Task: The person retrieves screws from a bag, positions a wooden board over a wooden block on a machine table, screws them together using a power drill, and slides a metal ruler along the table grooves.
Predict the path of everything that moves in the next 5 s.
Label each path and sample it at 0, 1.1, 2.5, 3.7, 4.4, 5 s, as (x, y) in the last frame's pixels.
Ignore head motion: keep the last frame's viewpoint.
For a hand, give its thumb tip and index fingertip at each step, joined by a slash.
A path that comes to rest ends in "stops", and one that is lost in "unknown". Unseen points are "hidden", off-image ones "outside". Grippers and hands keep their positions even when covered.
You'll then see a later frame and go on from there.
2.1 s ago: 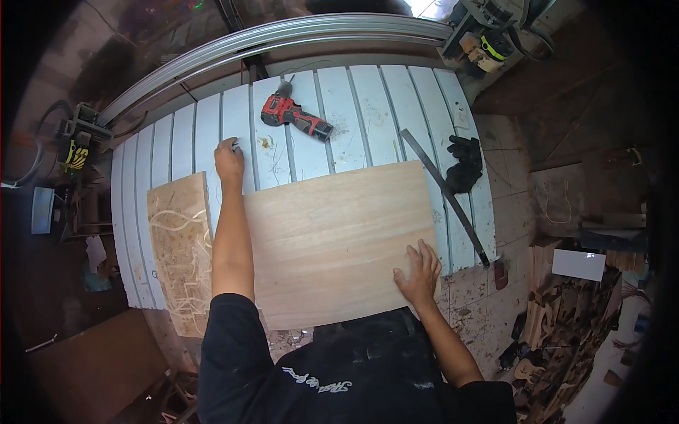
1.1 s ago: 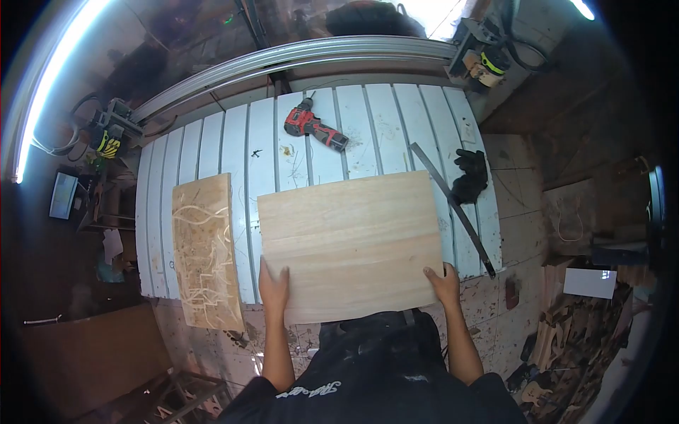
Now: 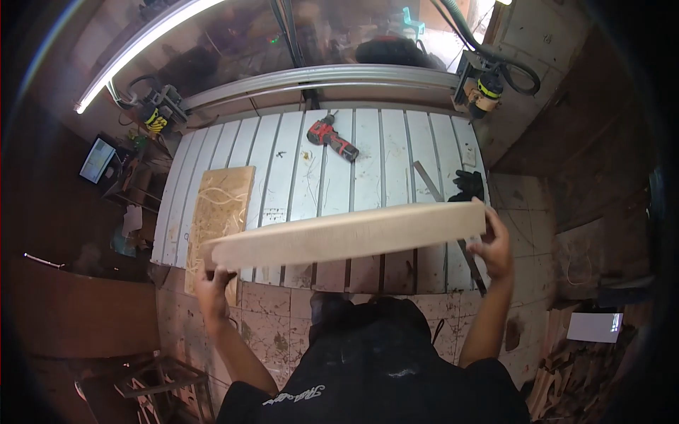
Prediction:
plain pale wooden board: (348, 234) (350, 245) (338, 242) (352, 245) (348, 242) (343, 248)
plywood board with carved grooves: (217, 225) (217, 225) (217, 225) (217, 225) (219, 233) (230, 245)
left hand: (220, 264)/(221, 255) (270, 231)/(264, 244) (267, 288)/(267, 293) (274, 199)/(276, 199) (203, 281)/(212, 285) (144, 298)/(152, 288)
right hand: (468, 237)/(470, 204) (411, 224)/(417, 222) (393, 202)/(414, 183) (390, 299)/(406, 299) (392, 303)/(407, 302) (362, 242)/(368, 230)

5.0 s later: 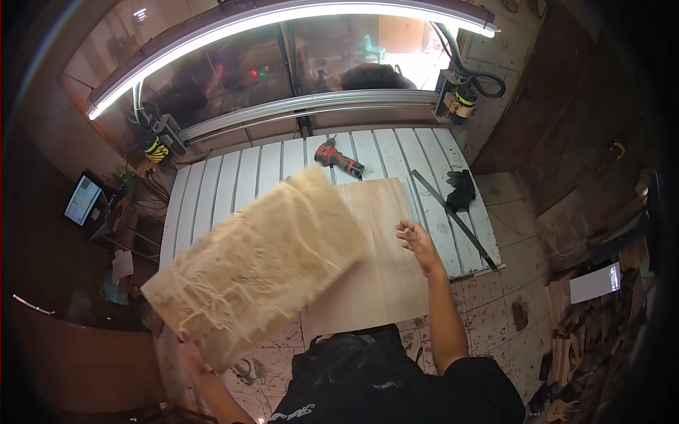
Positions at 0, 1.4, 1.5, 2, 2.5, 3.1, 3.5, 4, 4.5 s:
plywood board with carved grooves: (258, 267) (359, 260) stops
left hand: (177, 328)/(182, 318) (294, 259)/(295, 259) (293, 259)/(294, 259) (296, 259)/(297, 257) stops
right hand: (405, 230)/(402, 223) (420, 230)/(419, 228) (422, 231)/(419, 229) (420, 238)/(419, 233) stops

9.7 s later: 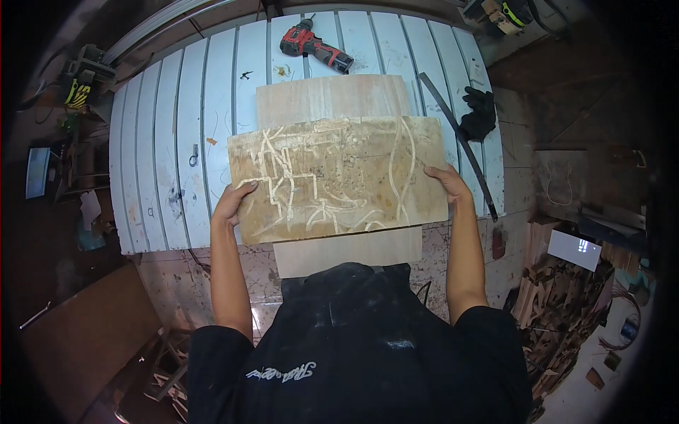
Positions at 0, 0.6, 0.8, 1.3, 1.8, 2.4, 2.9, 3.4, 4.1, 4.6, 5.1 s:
red and black cordless drill: (309, 45) (309, 45) (309, 45) (309, 45) (304, 40) (307, 40) (424, 112) (439, 216) (438, 206) (427, 186) (437, 193)
small black screw: (245, 75) (245, 75) (245, 75) (245, 75) (245, 75) (231, 82) (313, 155) (323, 171) (323, 173) (325, 170) (327, 167)
left hand: (256, 183)/(258, 178) (256, 184)/(258, 178) (257, 184)/(259, 177) (232, 152)/(222, 155) (242, 80)/(235, 72) (229, 81)/(226, 81) (312, 156)/(314, 150) (326, 174)/(325, 165) (321, 175)/(320, 168) (318, 173)/(313, 166) (322, 175)/(319, 171)
right hand: (425, 170)/(421, 161) (425, 170)/(420, 163) (425, 170)/(419, 162) (421, 108)/(431, 100) (315, 58)/(310, 38) (319, 48)/(315, 33) (412, 130)/(416, 100) (428, 233)/(430, 211) (430, 224)/(429, 205) (419, 210)/(420, 196) (432, 215)/(433, 200)

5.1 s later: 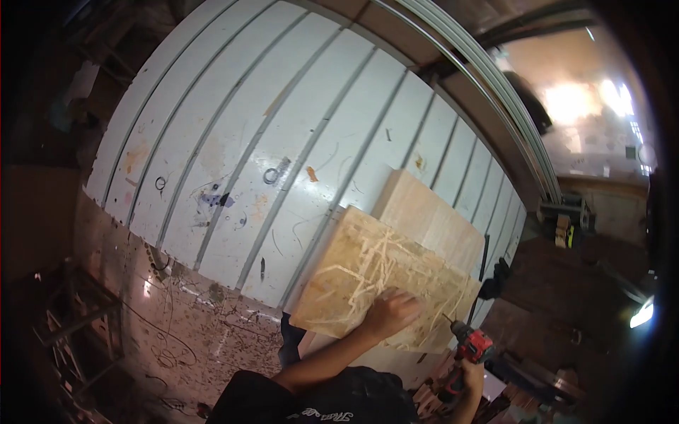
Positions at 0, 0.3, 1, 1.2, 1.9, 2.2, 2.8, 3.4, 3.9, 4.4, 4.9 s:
plywood board with carved grooves: (388, 282) (388, 282) (388, 282) (388, 282) (388, 282) (388, 282) (388, 282) (392, 294) (385, 297) stops
red and black cordless drill: (469, 350) (467, 354) (463, 360) (462, 359) (471, 363) (474, 358) (473, 352) (470, 344) (470, 332) (467, 330) (463, 334)
small black screw: (422, 303) (423, 301) (434, 303) (432, 302) (435, 310) (435, 309) (435, 311) (446, 317) (437, 300) (433, 298) (429, 301)
left hand: (419, 310)/(419, 305) (424, 305)/(423, 299) (435, 307)/(433, 301) (433, 306)/(431, 299) (436, 313)/(435, 309) (434, 313)/(435, 310) (432, 312)/(433, 309) (434, 326)/(439, 296) (427, 327)/(430, 287) unknown
right hand: (460, 364)/(461, 351) (453, 362)/(455, 352) (450, 366)/(452, 355) (448, 365)/(450, 354) (456, 370)/(457, 361) (459, 366)/(459, 359) (460, 363)/(460, 355) (464, 358)/(467, 348) (462, 349)/(463, 337) (458, 349)/(459, 332) (451, 356)/(455, 337)

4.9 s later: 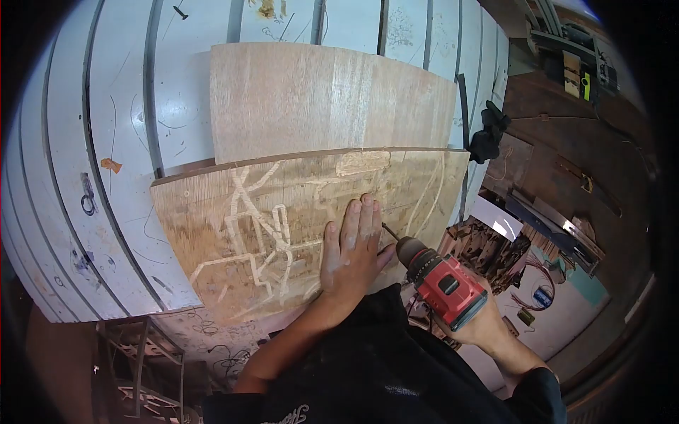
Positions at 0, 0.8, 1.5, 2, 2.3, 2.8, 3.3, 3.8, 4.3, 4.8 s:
red and black cordless drill: (446, 286) (435, 292) (435, 293) (439, 292) (440, 295) (444, 294) (431, 286) (431, 279) (430, 272) (454, 284)
left hand: (390, 248)/(374, 204) (390, 250)/(373, 206) (486, 307)/(479, 301) (487, 314)/(482, 308) (488, 318)/(486, 311) (490, 321)/(490, 312) (491, 320)/(484, 306) (496, 308)/(486, 287) (488, 302)/(482, 284) (453, 273)/(455, 267)
right hand: (432, 315)/(435, 286) (443, 312)/(442, 260) (445, 305)/(440, 270) (445, 312)/(443, 281) (448, 315)/(446, 284) (453, 313)/(469, 270) (438, 307)/(440, 280) (437, 311)/(440, 279) (440, 298)/(441, 266) (448, 304)/(452, 264)

